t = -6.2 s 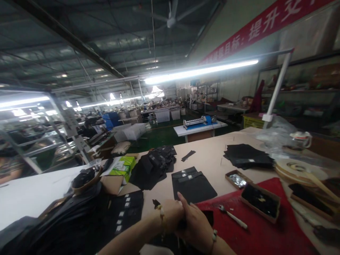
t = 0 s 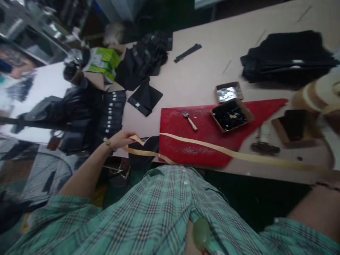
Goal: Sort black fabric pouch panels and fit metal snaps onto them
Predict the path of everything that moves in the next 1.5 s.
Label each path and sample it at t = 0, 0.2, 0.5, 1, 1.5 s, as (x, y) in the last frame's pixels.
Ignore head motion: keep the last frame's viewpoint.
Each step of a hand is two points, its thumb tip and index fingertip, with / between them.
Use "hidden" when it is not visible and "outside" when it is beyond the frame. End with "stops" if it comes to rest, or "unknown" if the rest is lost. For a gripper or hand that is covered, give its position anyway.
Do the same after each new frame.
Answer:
long yellow tape strip: (197, 142) (180, 138) (194, 145) (193, 149) (193, 149)
left hand: (141, 142)/(140, 144) (154, 151)/(150, 156) (150, 150)/(148, 158) (156, 152)/(155, 149) (158, 150)/(159, 147)

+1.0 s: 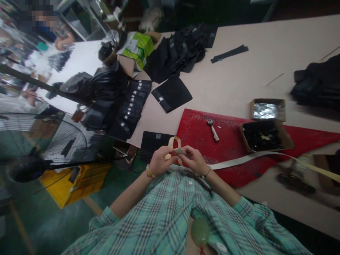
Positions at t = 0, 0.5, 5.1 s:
small stack of black pouch panels: (172, 94) (172, 94) (106, 119)
left hand: (177, 156)/(176, 152) (178, 154)/(179, 151) (115, 113)/(119, 110)
right hand: (179, 154)/(182, 156) (180, 154)/(182, 157) (119, 119)/(125, 119)

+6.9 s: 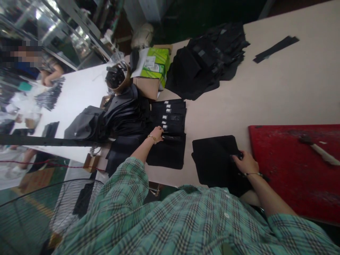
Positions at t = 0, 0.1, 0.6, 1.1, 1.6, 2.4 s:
batch of black panels with white labels: (167, 140) (167, 139) (167, 133) (167, 131) (170, 124) (174, 156)
left hand: (163, 140)/(163, 134) (162, 141)/(163, 133) (164, 131)/(165, 125) (163, 128)/(167, 120) (165, 118)/(168, 111) (174, 141)/(173, 144)

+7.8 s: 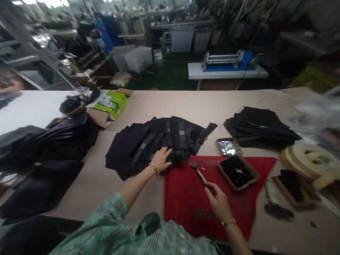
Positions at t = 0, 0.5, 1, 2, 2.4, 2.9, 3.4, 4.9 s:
pile of black panels with grey patches: (141, 147) (133, 147) (139, 142) (129, 147) (129, 147) (127, 149) (131, 148) (141, 125)
narrow black fabric strips: (205, 135) (205, 130) (201, 113) (205, 118) stops
single black pouch panel: hidden hidden hidden (148, 160) (142, 181) (137, 190) hidden (51, 183)
left hand: (171, 163)/(171, 150) (142, 149)/(138, 143) (143, 150)/(138, 143) (136, 174)/(141, 174) (111, 200)/(121, 194) (118, 211)/(123, 204) unknown
right hand: (207, 188)/(205, 184) (202, 138)/(206, 137) (190, 131)/(191, 129) (154, 189)/(159, 185) (141, 192)/(146, 184) (141, 170)/(145, 164) (140, 147)/(152, 144) (154, 125)/(162, 124)

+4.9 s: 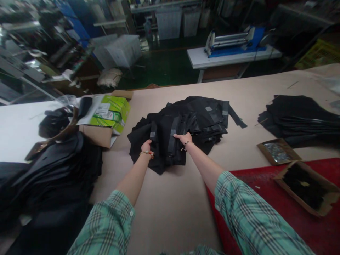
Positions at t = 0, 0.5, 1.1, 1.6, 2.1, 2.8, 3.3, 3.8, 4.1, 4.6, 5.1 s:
pile of black panels with grey patches: (162, 142) (153, 177) outside outside outside stops
black fabric panel: hidden hidden hidden (167, 214) (164, 214) (128, 212) (143, 225) hidden hidden hidden hidden
black fabric panel: hidden hidden hidden hidden hidden hidden (172, 217) (170, 223) (151, 230) (144, 235) hidden
black fabric panel: hidden hidden hidden hidden hidden hidden hidden hidden hidden (173, 225) (121, 215)
left hand: (153, 140)/(152, 138) (152, 183)/(152, 180) (162, 242)/(157, 230) (150, 238)/(148, 224) (172, 235)/(173, 230) (139, 243)/(145, 231) (170, 237)/(169, 229) (166, 240)/(170, 233) (137, 229)/(141, 221) (169, 240)/(168, 229) (126, 247)/(136, 231)
right hand: (175, 136)/(183, 132) (172, 172)/(177, 164) (189, 234)/(196, 214) (184, 238)/(190, 225) (184, 244)/(186, 231) (180, 241)/(181, 238) (171, 250)/(169, 242) (180, 243)/(178, 231) (184, 238)/(182, 227) outside (183, 238)/(186, 228)

